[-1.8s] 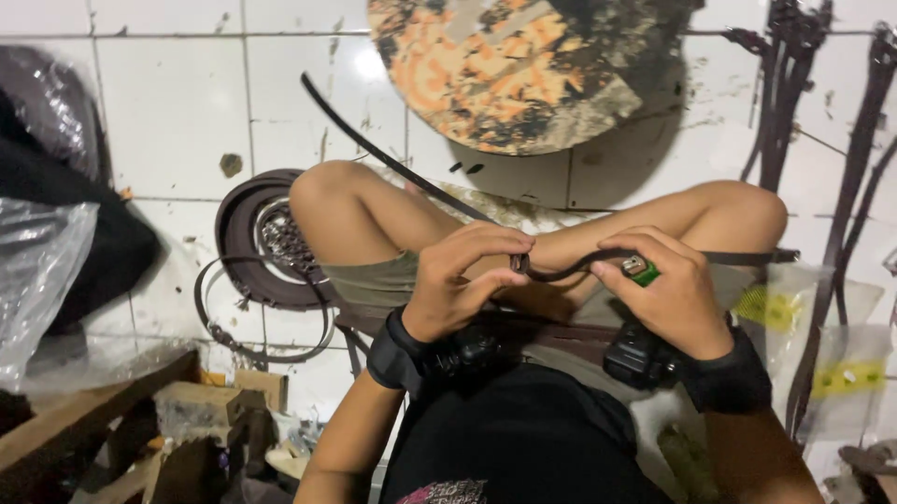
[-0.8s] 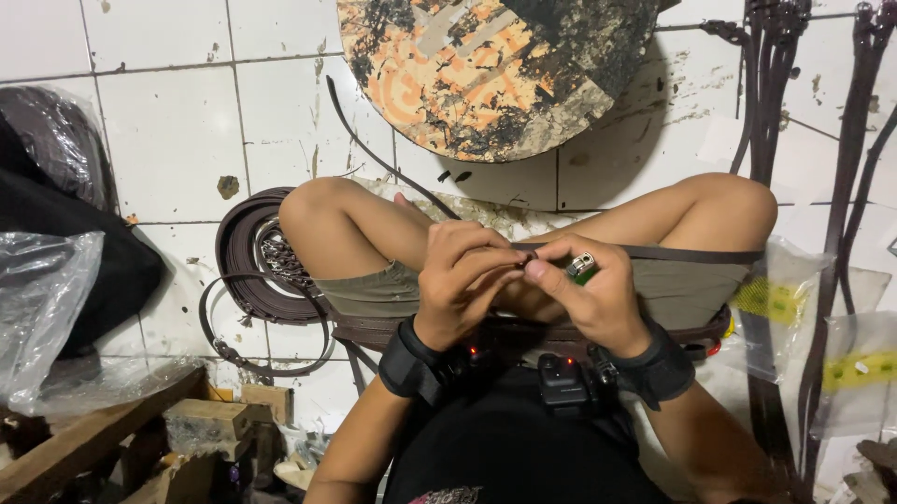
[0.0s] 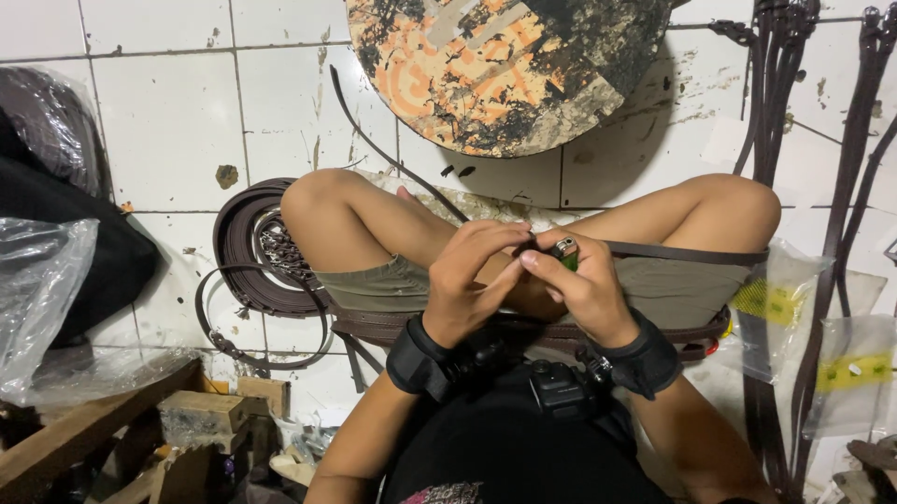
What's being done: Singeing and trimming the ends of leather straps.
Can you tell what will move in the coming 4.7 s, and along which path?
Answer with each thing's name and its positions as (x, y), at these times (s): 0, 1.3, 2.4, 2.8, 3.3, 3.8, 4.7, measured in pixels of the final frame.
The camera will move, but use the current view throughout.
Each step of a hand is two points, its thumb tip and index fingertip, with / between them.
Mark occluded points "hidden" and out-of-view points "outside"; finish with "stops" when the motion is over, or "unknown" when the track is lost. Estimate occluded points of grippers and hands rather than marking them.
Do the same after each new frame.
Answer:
green lighter: (566, 255) (553, 248) (573, 241) (586, 238) (574, 234) (637, 240) (665, 260)
dark brown leather belt with buckle: (624, 249) (626, 247) (634, 248) (631, 247) (631, 246) (544, 242) (557, 244)
small dark leather keeper loop: (527, 245) (531, 242) (531, 249) (541, 253) (527, 243) (497, 89) (498, 91)
left hand: (520, 258)/(520, 231) (535, 259)/(523, 235) (529, 262)/(517, 238) (528, 270)/(526, 243) (518, 260)/(511, 234) (493, 108)/(497, 81) (486, 230)/(486, 210)
right hand: (532, 256)/(523, 254) (535, 248)/(542, 251) (551, 253)/(541, 234) (558, 246)/(545, 246) (554, 238)/(539, 240) (620, 226)/(610, 227) (640, 255)/(639, 253)

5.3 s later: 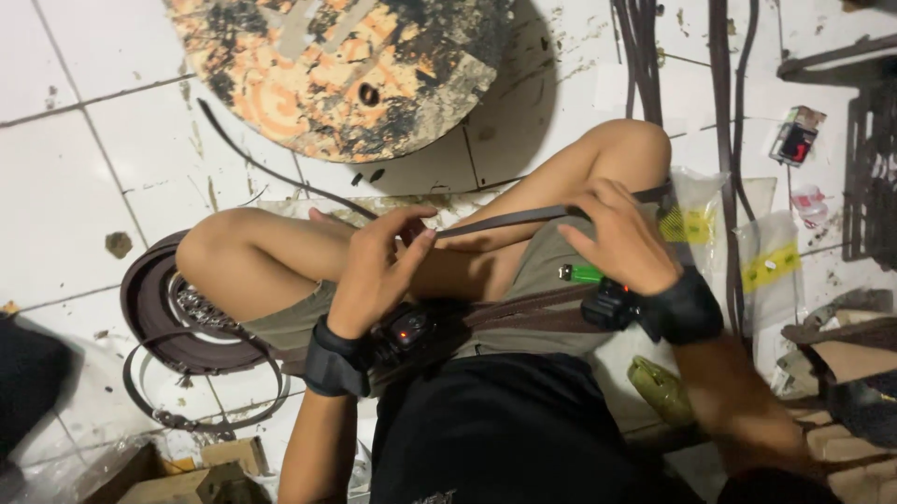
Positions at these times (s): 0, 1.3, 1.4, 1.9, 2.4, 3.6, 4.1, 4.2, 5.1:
dark brown leather belt with buckle: (505, 220) (428, 235) (417, 234) (383, 245) (363, 232) (504, 210) (491, 208) (484, 209) (460, 198)
small dark leather keeper loop: (369, 94) (369, 94) (369, 94) (369, 94) (376, 104) (408, 215) (372, 215) hidden hidden
left hand: (434, 233)/(433, 212) (158, 218)/(180, 205) (104, 240)/(127, 224) (215, 234)/(235, 229) (267, 251)/(274, 244) (375, 239)/(366, 215) (352, 224)/(349, 216) (341, 225)/(343, 220) (292, 243)/(318, 251)
right hand: (569, 232)/(576, 206) (560, 242)/(555, 248) (571, 233)/(566, 240) (422, 163)/(420, 125) (368, 119)/(371, 111) (410, 220)/(397, 208) (380, 214)/(356, 165) (362, 234)/(334, 187) (354, 259)/(360, 250)

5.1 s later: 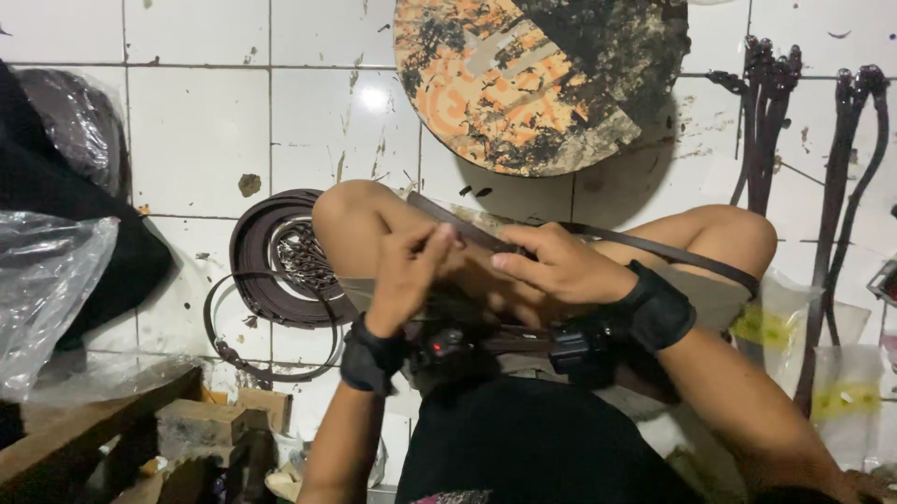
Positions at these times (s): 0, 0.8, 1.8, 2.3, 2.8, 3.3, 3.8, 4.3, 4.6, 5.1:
dark brown leather belt with buckle: (603, 234) (500, 208) (450, 201) (446, 192) (426, 182) (426, 193) (568, 87) hidden hidden hidden
left hand: (439, 228)/(450, 242) (411, 221)/(403, 186) (582, 247)/(560, 247) (589, 268)/(587, 249) (591, 274)/(596, 250) (530, 229)/(517, 219) (238, 30)/(231, 39) outside (501, 202)/(506, 185) (477, 260)/(485, 246)
right hand: (498, 256)/(498, 251) (545, 249)/(557, 253) (618, 270)/(612, 260) (608, 275)/(605, 254) (607, 269)/(608, 252) (677, 238)/(668, 224) outside outside (794, 293)/(791, 278) (656, 363)/(654, 341)

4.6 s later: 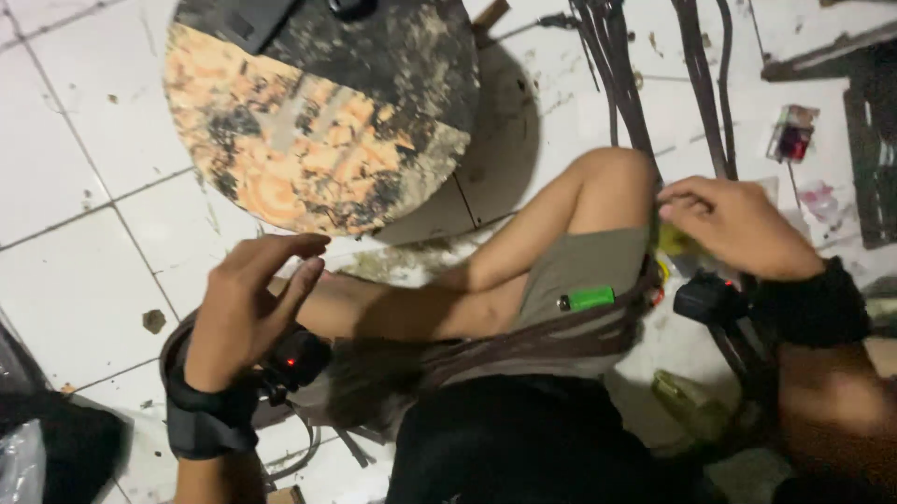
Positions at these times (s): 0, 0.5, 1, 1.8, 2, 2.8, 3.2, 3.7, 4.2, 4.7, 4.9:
green lighter: (587, 298) (573, 311) (492, 313) (354, 393) (399, 355) (654, 291) (660, 309) (521, 303) (429, 260) (437, 259) (447, 269)
dark brown leather belt with buckle: hidden hidden hidden (263, 403) (291, 406) (372, 379) (361, 381) (356, 401) (275, 381) (282, 377) (284, 375)
left hand: (320, 259)/(321, 239) (336, 315)/(341, 296) (228, 409)/(241, 408) (225, 407)/(200, 402) (215, 402)/(205, 403) (592, 289)/(588, 283) (598, 284)/(590, 283) (468, 262)/(474, 248) (382, 273)/(396, 267) (392, 271)/(392, 262) (393, 270)/(393, 260)
right hand: (670, 210)/(667, 194) (579, 321)/(571, 300) (507, 313)/(503, 293) (383, 393)/(373, 371) (421, 356)/(416, 338) (628, 289)/(636, 307) (623, 301)/(631, 297) (495, 300)/(498, 284) (429, 257)/(418, 246) (437, 255)/(432, 257) (444, 242)/(447, 269)

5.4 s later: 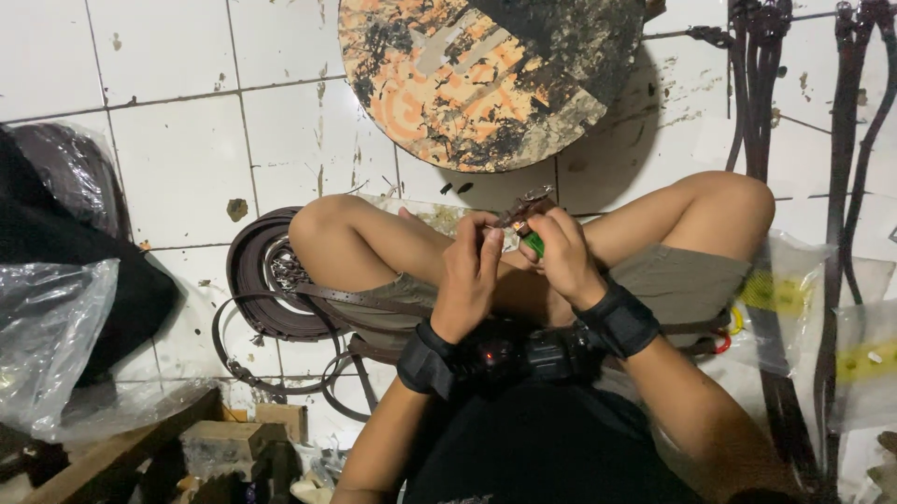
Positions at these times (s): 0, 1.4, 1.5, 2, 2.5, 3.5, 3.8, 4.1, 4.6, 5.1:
green lighter: (530, 239) (536, 230) (534, 232) (524, 240) (519, 240) (536, 235) (537, 235) (538, 236) (539, 234) (555, 216)
left hand: (497, 232)/(493, 222) (495, 238)/(499, 230) (491, 236)/(497, 230) (491, 235)/(493, 221) (493, 237)/(494, 222) (489, 238)/(496, 241) (485, 237)/(487, 223) stops
right hand: (536, 216)/(532, 234) (508, 227)/(530, 235) (523, 221)/(530, 239) (528, 220)/(525, 243) (527, 218)/(525, 240) (541, 209)/(534, 239) (542, 215)/(540, 243) (546, 211)/(531, 237) (548, 208)/(528, 231) (547, 213)/(546, 211)

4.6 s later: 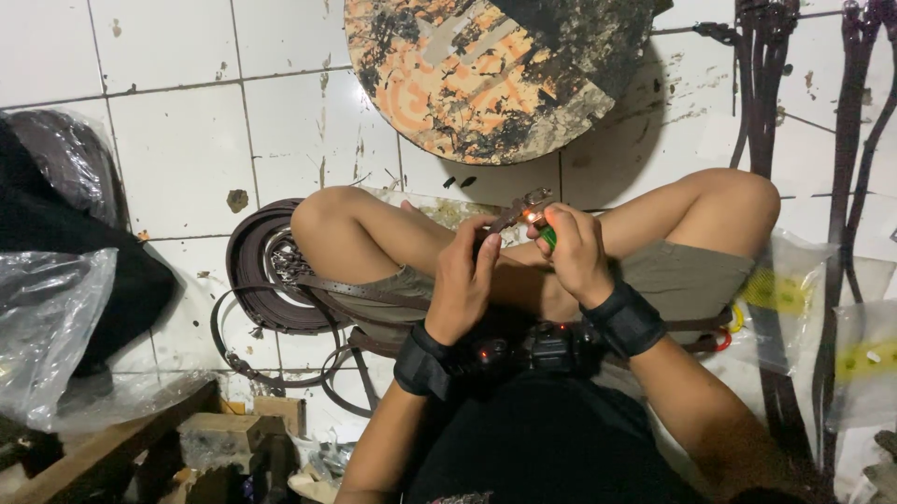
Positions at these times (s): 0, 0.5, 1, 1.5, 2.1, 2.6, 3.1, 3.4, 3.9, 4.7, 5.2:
green lighter: (545, 231) (562, 213) (578, 224) (572, 219) (554, 242) (557, 240) (561, 233) (588, 229) stops
left hand: (495, 235)/(492, 220) (495, 237)/(497, 224) (497, 239)/(504, 233) (496, 245)/(500, 256) (507, 251)/(509, 259) (506, 246)/(507, 254) (513, 253)/(502, 237) (518, 260)/(504, 233) (507, 257)/(504, 233) (489, 241)/(491, 228) (490, 244)/(491, 234)
right hand: (555, 205)/(534, 228) (554, 210)/(552, 208) (552, 220)/(555, 223) (552, 220)/(544, 207) (532, 254)/(519, 233) (531, 249)/(521, 234) (539, 239)/(531, 221) (563, 236)/(560, 222) (563, 230)/(569, 221) (561, 227)/(569, 220) (556, 226)/(568, 227)

